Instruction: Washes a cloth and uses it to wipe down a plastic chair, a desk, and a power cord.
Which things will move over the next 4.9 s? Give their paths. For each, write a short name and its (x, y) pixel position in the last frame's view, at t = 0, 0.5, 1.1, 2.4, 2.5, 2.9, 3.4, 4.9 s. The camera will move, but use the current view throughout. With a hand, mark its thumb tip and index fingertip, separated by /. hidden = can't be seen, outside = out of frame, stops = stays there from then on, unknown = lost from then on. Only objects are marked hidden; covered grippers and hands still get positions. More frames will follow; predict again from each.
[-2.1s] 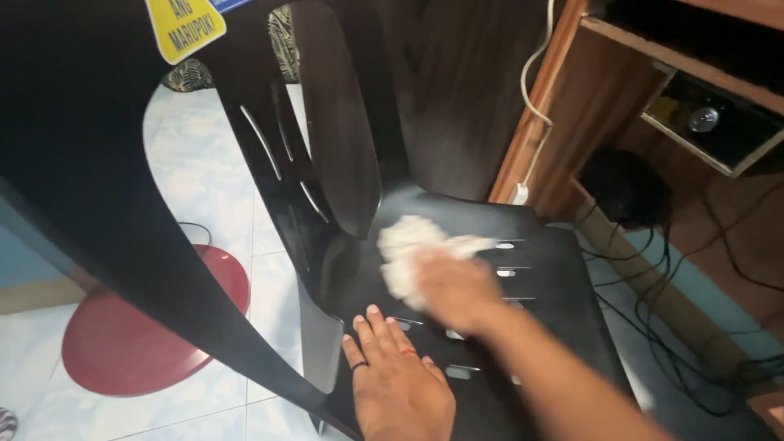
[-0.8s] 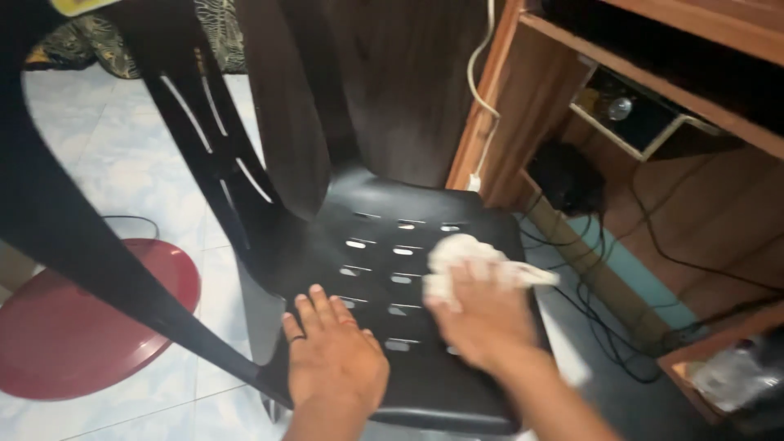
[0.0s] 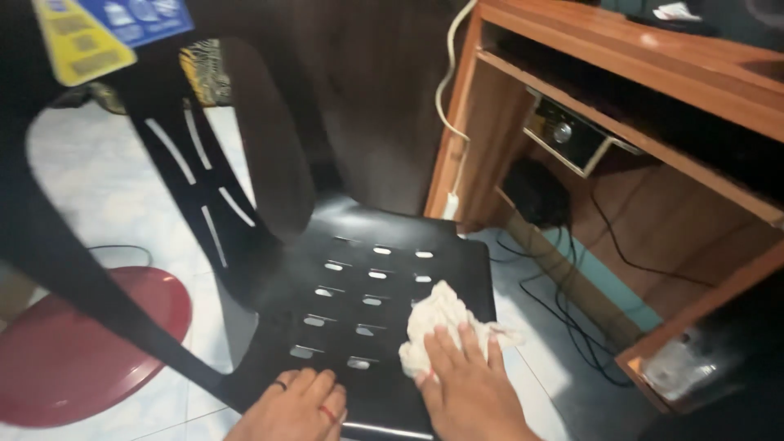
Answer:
white cloth: (441, 325) (374, 352) (304, 367) (272, 264) (266, 290) (364, 260) (385, 237) hidden
black plastic chair: (288, 269) (288, 265) (314, 252) (320, 245) (323, 248) (321, 254) (314, 252) (316, 243)
left hand: (335, 412)/(334, 384) (210, 392)/(158, 407) (235, 341)/(211, 325) (222, 330)/(188, 338) (217, 330)/(184, 336) (217, 335)/(191, 341) (214, 335)/(185, 337) (252, 321)/(247, 299)
right hand: (426, 378)/(430, 333) (374, 439)/(379, 397) (360, 338)/(371, 300) (255, 300)/(270, 261) (259, 329)/(258, 292) (336, 305)/(347, 272) (370, 263)/(389, 229) unknown

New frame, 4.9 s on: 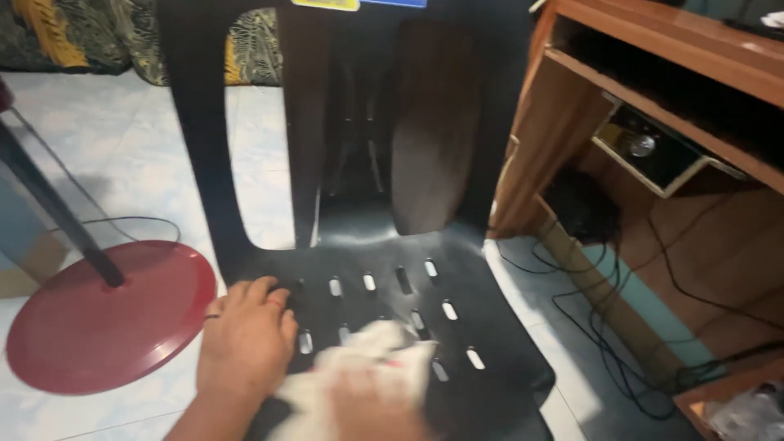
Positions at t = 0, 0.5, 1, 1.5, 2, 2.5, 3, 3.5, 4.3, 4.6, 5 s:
white cloth: hidden (475, 331) (455, 348) (465, 321) (457, 312) (409, 322) (381, 313) (288, 282) (218, 115) (194, 68) outside
black plastic chair: (355, 239) (358, 237) (359, 247) (359, 247) (359, 247) (359, 247) (362, 251) (352, 241) (352, 234) (336, 219) (363, 208)
left hand: (290, 317)/(285, 293) (293, 312)/(286, 293) (414, 311)/(390, 292) (420, 309)/(393, 292) (414, 307)/(395, 292) (322, 328)/(312, 288) (247, 298)/(214, 304) (227, 282)/(217, 299) (223, 272)/(188, 252) (240, 249)/(188, 206) (231, 175)/(200, 112)

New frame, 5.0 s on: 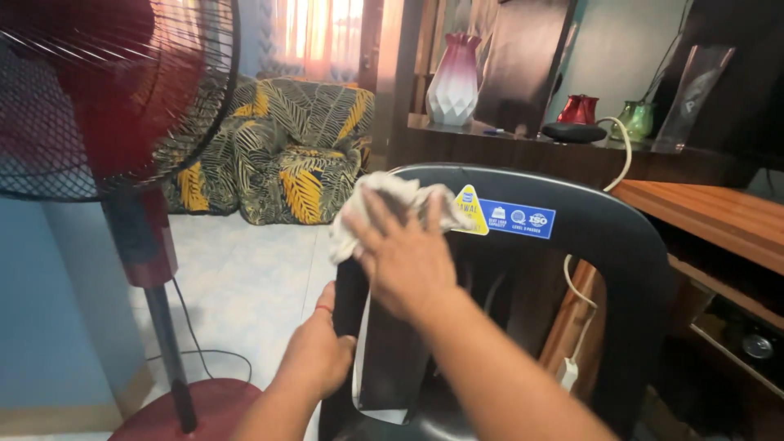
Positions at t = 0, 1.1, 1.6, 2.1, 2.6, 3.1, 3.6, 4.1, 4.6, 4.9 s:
white cloth: (392, 206) (589, 227) (626, 276) (612, 385) (617, 289) (582, 434) outside (520, 429) outside outside
black plastic chair: (472, 386) (501, 403) stops
left hand: (349, 339)/(330, 282) (416, 286)/(378, 209) (484, 352)/(480, 263) (539, 397)/(542, 313) (534, 413)/(543, 335) outside/(531, 366) outside outside outside outside
right hand: (356, 256)/(345, 214) (619, 242)/(647, 194) (641, 337)/(672, 299) (608, 435)/(633, 427) (650, 349)/(628, 304) outside/(585, 422) outside outside/(525, 423) outside outside

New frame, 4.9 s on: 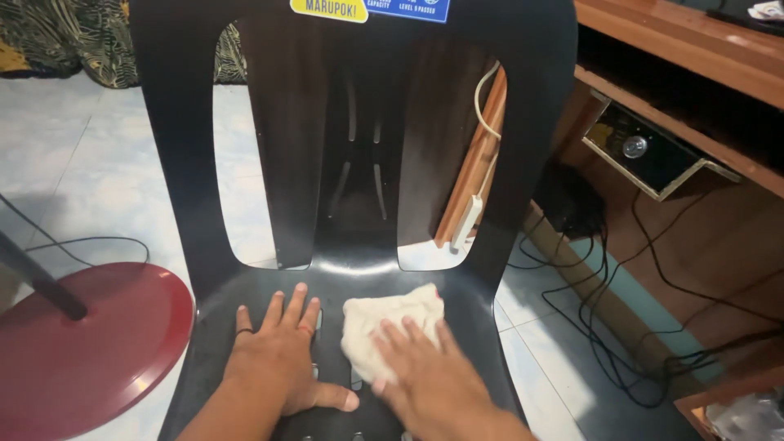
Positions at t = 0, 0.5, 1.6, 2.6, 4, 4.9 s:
white cloth: (390, 328) (374, 355) (462, 254) (565, 35) outside hidden
black plastic chair: (355, 263) (355, 263) (358, 249) (370, 176) hidden hidden
left hand: (353, 412)/(310, 297) (342, 409)/(304, 300) (239, 216)/(166, 185) (202, 58)/(124, 43) unknown
right hand: (380, 388)/(380, 335) (373, 403)/(376, 367) (479, 245)/(481, 243) (584, 39)/(555, 56) outside unknown

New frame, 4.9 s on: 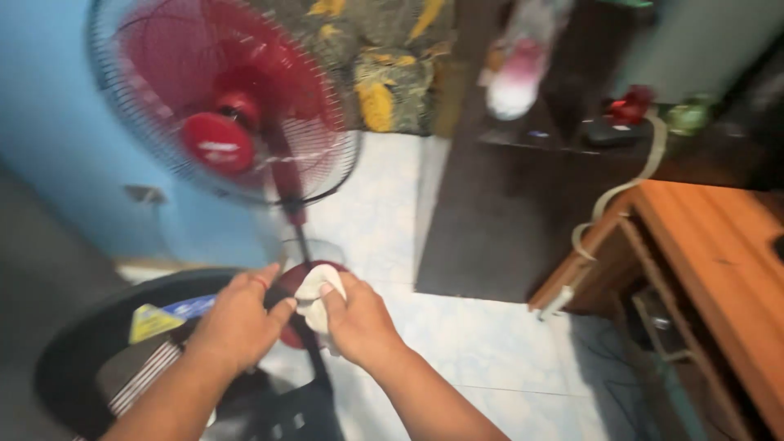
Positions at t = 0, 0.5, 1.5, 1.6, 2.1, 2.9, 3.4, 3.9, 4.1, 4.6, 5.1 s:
white cloth: (318, 296) (509, 271) (720, 202) (740, 199) (767, 192) (736, 222) (704, 232) stops
white extension power cord: (631, 184) (631, 184) (631, 184) (631, 184) (631, 184) (631, 184) (613, 180) (606, 183) (616, 183) (631, 181) (635, 165)
left hand: (291, 305)/(272, 264) (501, 282)/(485, 246) (687, 207)/(685, 183) (692, 206)/(689, 186) (711, 188)/(706, 169) (675, 174)/(671, 161) (654, 142)/(631, 138) (649, 140)/(637, 147) (655, 148)/(652, 153) (658, 157)/(667, 161) (674, 127)/(671, 138)
right hand: (327, 288)/(323, 285) (537, 263)/(523, 262) (740, 193)/(723, 199) (764, 188)/(747, 197) outside/(767, 200) (758, 219)/(759, 235) (707, 175)/(723, 179) (684, 142)/(676, 151) (679, 136)/(669, 146) (663, 142)/(657, 140) (685, 129)/(676, 137)

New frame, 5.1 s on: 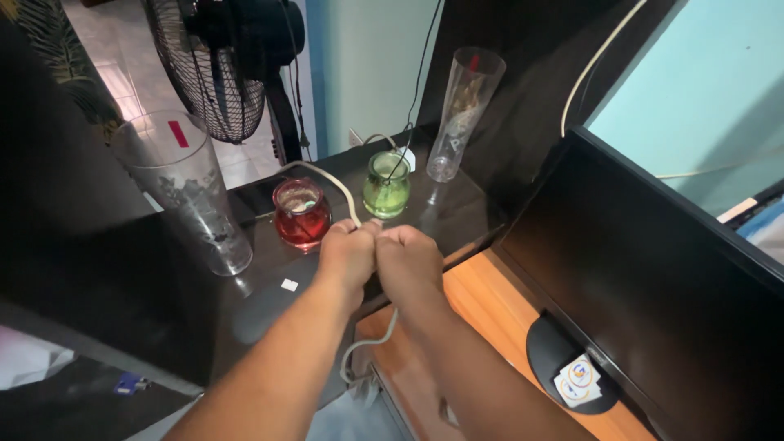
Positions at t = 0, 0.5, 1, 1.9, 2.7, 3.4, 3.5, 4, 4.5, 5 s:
white extension power cord: (368, 235) (361, 228) (389, 197) (397, 182) (382, 152) (376, 145) (370, 144) (348, 132) (372, 135) (378, 151)
left hand: (372, 221)/(378, 230) (366, 236)/(373, 214) (366, 200)/(380, 210) (398, 150)/(398, 141) (384, 141)/(386, 128) (385, 127)/(387, 133) (379, 126)/(382, 132) (351, 122)/(351, 124) (382, 135)/(381, 131) (395, 161)/(394, 153)
right hand: (381, 238)/(377, 246) (406, 165)/(404, 167) (382, 182)/(377, 186) (427, 173)/(416, 188) (415, 159)/(421, 137) (427, 183)/(417, 162) (428, 183)/(419, 166) (426, 174)/(428, 147) (441, 141)/(443, 105) (453, 149)/(457, 104)

